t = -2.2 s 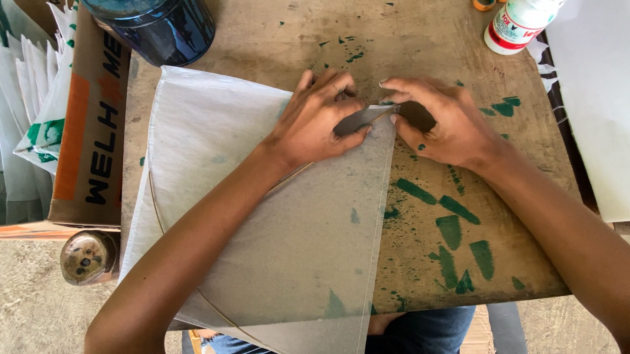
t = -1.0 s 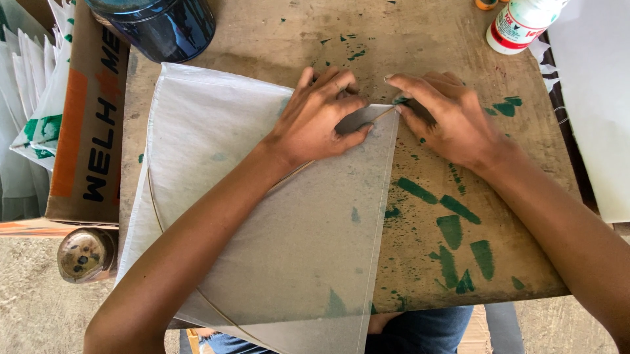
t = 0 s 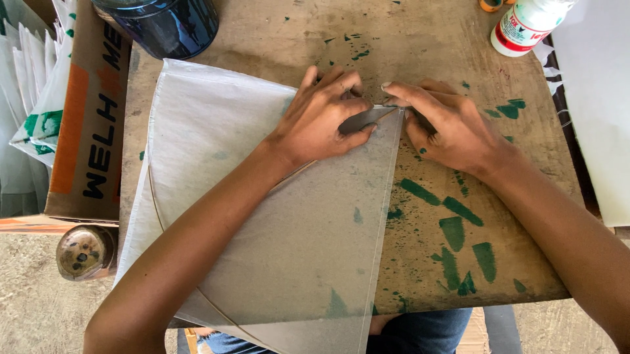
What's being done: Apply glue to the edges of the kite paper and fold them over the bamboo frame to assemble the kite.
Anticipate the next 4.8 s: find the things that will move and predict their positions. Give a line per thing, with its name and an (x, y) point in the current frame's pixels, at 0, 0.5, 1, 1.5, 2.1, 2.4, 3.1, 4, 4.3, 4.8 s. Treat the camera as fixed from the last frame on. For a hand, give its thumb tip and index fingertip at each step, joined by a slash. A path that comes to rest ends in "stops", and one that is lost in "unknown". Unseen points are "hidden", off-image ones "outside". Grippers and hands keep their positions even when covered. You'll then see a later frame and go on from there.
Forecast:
white paper kite with bamboo frame: (266, 203) (265, 203) (265, 204) (270, 206) (274, 195) (273, 195) (285, 187) (287, 187) stops
left hand: (372, 125)/(362, 115) (369, 128)/(363, 113) (368, 128)/(361, 114) (373, 130)/(363, 95) (345, 138)/(331, 135) (345, 137)/(339, 128) (242, 88)/(278, 57) (222, 102)/(226, 74) (226, 101)/(229, 68) (231, 97)/(219, 75)
right hand: (413, 112)/(385, 84) (413, 115)/(383, 91) (415, 118)/(377, 94) (420, 109)/(385, 80) (408, 117)/(392, 89) (416, 119)/(391, 93) (429, 120)/(398, 88) (423, 126)/(391, 108) (380, 116)/(360, 98) (275, 100)/(246, 54)

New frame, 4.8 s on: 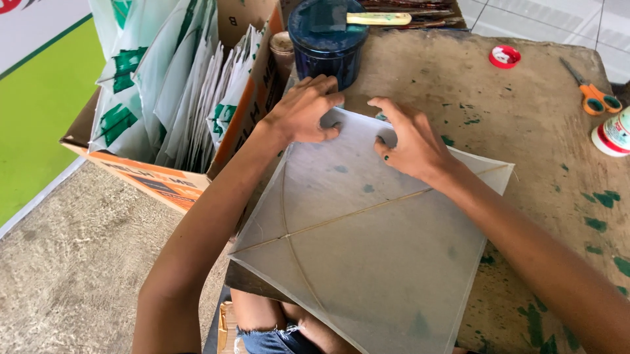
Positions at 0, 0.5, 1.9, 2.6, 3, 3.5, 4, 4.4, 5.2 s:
white paper kite with bamboo frame: (366, 211) (368, 213) (360, 211) (363, 209) (362, 210) (360, 209) (369, 209) (380, 214) (377, 221)
left hand: (338, 127)/(335, 109) (330, 124)/(330, 104) (477, 162)/(478, 153) (460, 168)/(472, 155) (456, 169)/(464, 160) (454, 167)/(461, 165) (467, 165)/(487, 160) (532, 217)/(524, 192) (480, 201)/(482, 197)
right hand: (378, 138)/(370, 98) (384, 141)/(375, 107) (500, 173)/(493, 150) (510, 170)/(503, 161) (506, 170)/(500, 164) (492, 172)/(485, 168) (501, 169)/(492, 161) (505, 164)/(513, 148) (510, 163)/(524, 124)

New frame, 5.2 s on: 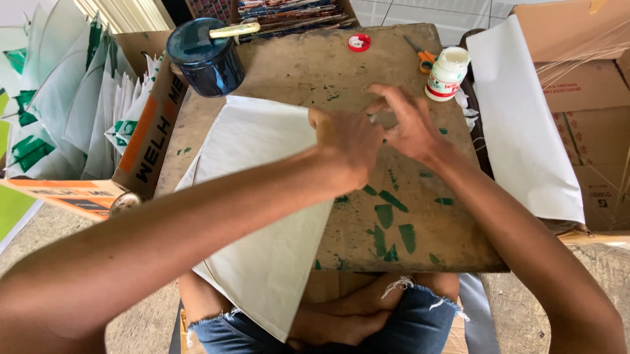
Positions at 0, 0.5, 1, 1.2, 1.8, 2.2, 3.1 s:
white paper kite with bamboo frame: (271, 192) (249, 180) (253, 152) (261, 105) (287, 14) (324, 6) (358, 19)
left hand: (345, 156)/(347, 153) (344, 138)/(359, 109) (308, 115)/(330, 93) (289, 82)/(322, 45) (378, 50)/(403, 38) (431, 46)/(451, 44) (364, 102)/(353, 70)
right hand: (372, 123)/(364, 88) (367, 116)/(372, 75) (371, 94)/(380, 41) (368, 95)/(380, 29) (382, 107)/(394, 69) (392, 105)/(409, 76) (417, 110)/(440, 70)

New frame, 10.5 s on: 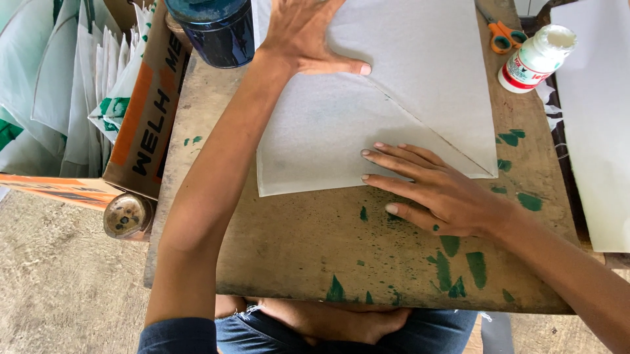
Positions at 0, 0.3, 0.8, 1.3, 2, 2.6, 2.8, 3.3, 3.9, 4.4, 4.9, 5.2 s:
white paper kite with bamboo frame: (372, 87) (375, 88) (370, 101) (364, 100) (364, 98) (360, 99) (361, 98) (362, 99) (366, 101) (359, 101) (366, 96) (373, 96)
left hand: (365, 71)/outside (368, 77)/outside (363, 92)/(354, 8) (381, 200)/(411, 160) (373, 217)/(404, 161) (370, 228)/(400, 172) (370, 235)/(401, 175) (375, 247)/(409, 189) (372, 249)/(408, 193) (369, 246)/(408, 191) (352, 250)/(387, 196) (338, 250)/(369, 200)
right hand: (390, 209)/(363, 179) (397, 206)/(370, 176) (423, 188)/(394, 170) (442, 195)/(419, 173) (443, 195)/(435, 162) (439, 198)/(428, 176) (440, 207)/(429, 178) (438, 223)/(420, 194) (436, 223)/(422, 189) (428, 222)/(417, 191) (411, 218)/(396, 192) (403, 212)/(388, 190)

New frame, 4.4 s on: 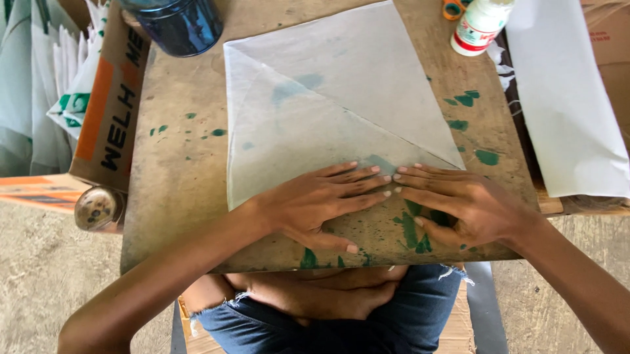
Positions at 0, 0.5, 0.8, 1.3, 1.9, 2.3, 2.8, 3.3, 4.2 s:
white paper kite with bamboo frame: (333, 103) (339, 98) (346, 97) (348, 100) (352, 100) (346, 106) (349, 108) stops
left hand: (354, 251)/(389, 192) (337, 257)/(369, 198) (323, 258)/(351, 204) (306, 261)/(331, 211) (289, 255)/(298, 216) (271, 247)/(267, 223) (260, 237)/(256, 221) (258, 235)/(253, 221) (358, 17)/(353, 14)
right hand: (413, 221)/(398, 191) (394, 219)/(377, 194) (386, 213)/(369, 193) (363, 217)/(349, 204) (355, 219)/(337, 208) (333, 226)/(313, 213) (315, 236)/(292, 221) (324, 226)/(304, 218) (446, 113)/(454, 88)

